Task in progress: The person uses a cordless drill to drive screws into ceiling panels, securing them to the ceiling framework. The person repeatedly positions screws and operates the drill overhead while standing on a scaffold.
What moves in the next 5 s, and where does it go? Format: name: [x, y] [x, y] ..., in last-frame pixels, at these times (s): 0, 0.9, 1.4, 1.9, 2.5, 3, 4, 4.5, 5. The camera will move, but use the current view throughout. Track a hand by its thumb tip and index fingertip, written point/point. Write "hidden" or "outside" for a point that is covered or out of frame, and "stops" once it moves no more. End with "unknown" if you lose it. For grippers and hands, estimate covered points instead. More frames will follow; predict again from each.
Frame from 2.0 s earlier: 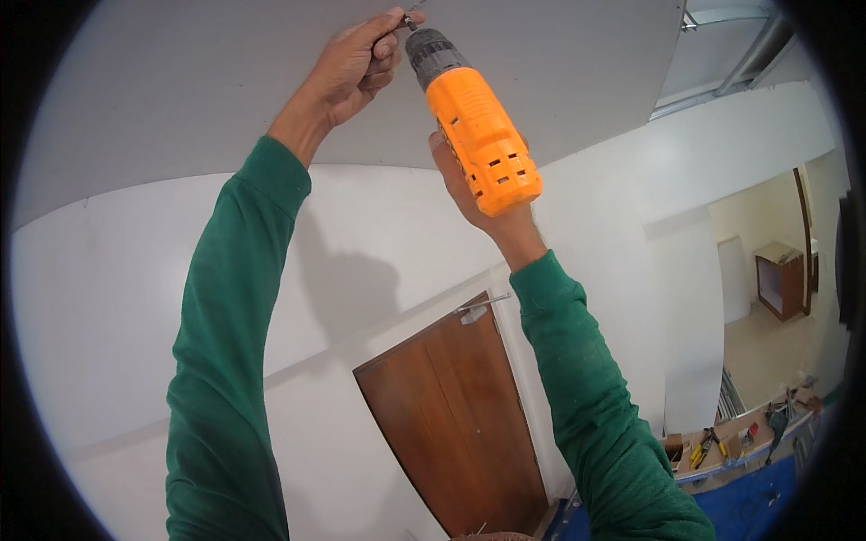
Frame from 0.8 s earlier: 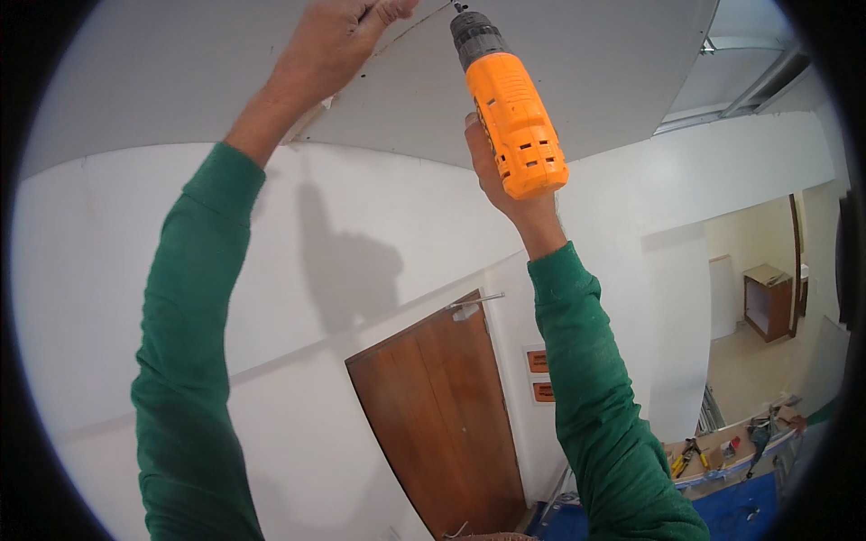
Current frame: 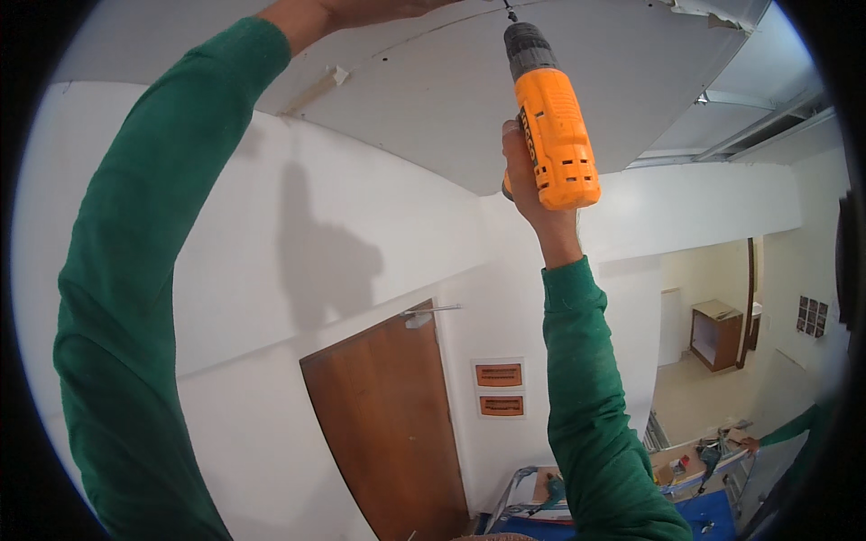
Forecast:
orange cordless drill: [552, 123] [556, 119] [558, 117] [558, 117] [561, 117] [563, 117] [555, 109] stops
left hand: [476, 4]/outside [464, 18]/[445, 6] [465, 14]/[459, 3] [466, 15]/[457, 3] [466, 13]/[457, 2] [462, 11]/[462, 4] [460, 8]/[486, 8] stops
right hand: [505, 131]/[513, 133] [504, 135]/[517, 127] [504, 137]/[518, 124] [510, 131]/[521, 127] [511, 134]/[523, 129] [512, 137]/[524, 129] [515, 128]/[528, 107] [518, 128]/[533, 102] [520, 132]/[541, 93]

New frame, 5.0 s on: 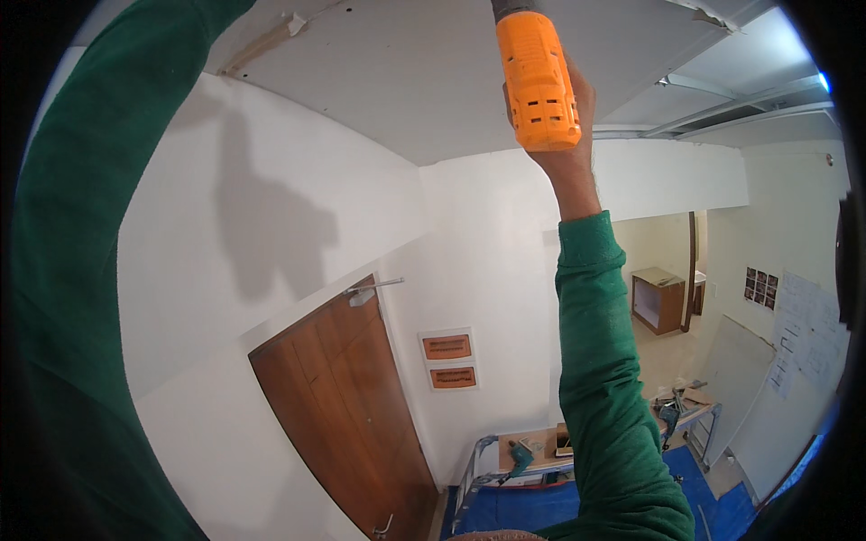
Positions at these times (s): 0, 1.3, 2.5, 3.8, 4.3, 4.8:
orange cordless drill: [536, 69] [554, 151] [527, 429] [448, 414] [414, 416] [326, 362]
small black screw: hidden hidden hidden [352, 314] [326, 310] [273, 201]
left hand: outside outside [439, 509]/[451, 514] [324, 291]/[342, 315] [308, 285]/[326, 314] [268, 181]/[281, 206]
right hand: [493, 94]/[521, 55] [545, 150]/[561, 134] [493, 437]/[496, 422] [421, 414]/[416, 404] [381, 429]/[386, 415] [319, 352]/[328, 323]

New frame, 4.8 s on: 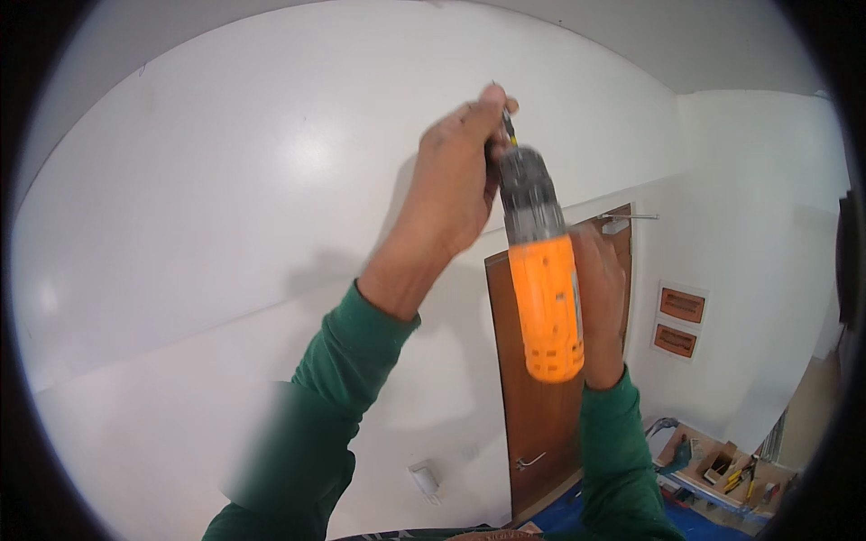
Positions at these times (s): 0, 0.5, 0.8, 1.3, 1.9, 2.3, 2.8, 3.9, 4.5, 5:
orange cordless drill: [543, 275] [456, 106] [455, 83] [613, 381] [601, 389] [576, 399] [586, 399] [480, 323] [481, 304] [446, 161]
small black screw: [503, 111] [421, 3] hidden hidden hidden hidden hidden hidden hidden hidden
small black screw: hidden hidden hidden hidden hidden hidden hidden [411, 194] [411, 175] [409, 53]
left hand: [494, 92]/[513, 116] outside/[432, 8] [420, 2]/[432, 10] [521, 366]/[528, 369] [506, 486]/[514, 494] [476, 490]/[485, 496] [459, 448]/[468, 450] [398, 184]/[413, 202] [398, 159]/[418, 176] [407, 38]/[416, 57]
right hand: [540, 264]/[555, 236] [464, 128]/[481, 93] [459, 113]/[486, 86] [580, 371]/[586, 357] [570, 397]/[574, 389] [549, 398]/[551, 389] [552, 407]/[553, 396] [471, 319]/[477, 287] [467, 308]/[474, 274] [466, 165]/[472, 139]

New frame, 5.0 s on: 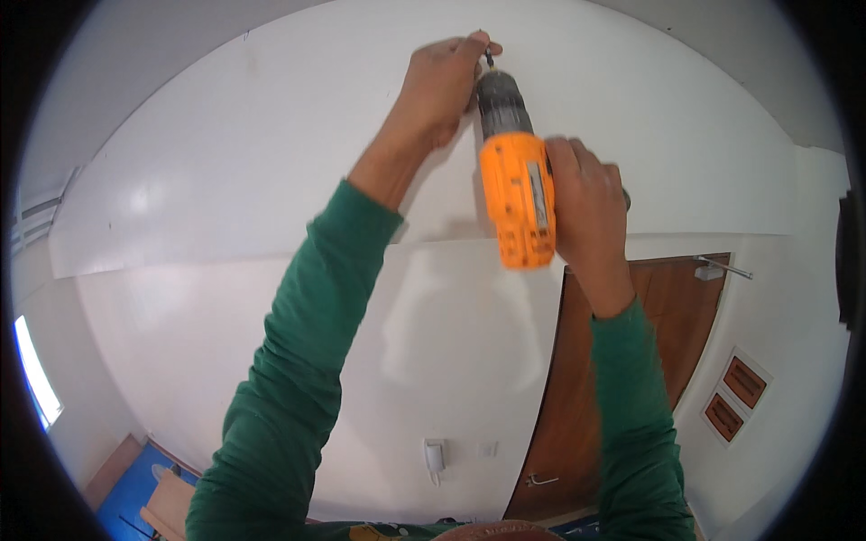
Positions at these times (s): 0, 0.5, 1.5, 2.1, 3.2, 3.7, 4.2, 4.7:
orange cordless drill: [514, 173] [507, 90] [501, 78] [509, 67] [511, 48] [527, 81] [508, 79] [515, 76]
small black screw: [486, 50] [483, 4] hidden hidden hidden hidden hidden hidden
left hand: [480, 35]/[496, 55] outside/[491, 5] outside [501, 49]/[475, 104] [492, 51]/[472, 72] outside outside outside
right hand: [536, 180]/[545, 154] [540, 101]/[547, 75] [533, 92]/[540, 64] [532, 82]/[544, 56] [541, 63]/[539, 33] [558, 90]/[556, 59] [541, 80]/[540, 55] [544, 80]/[546, 53]

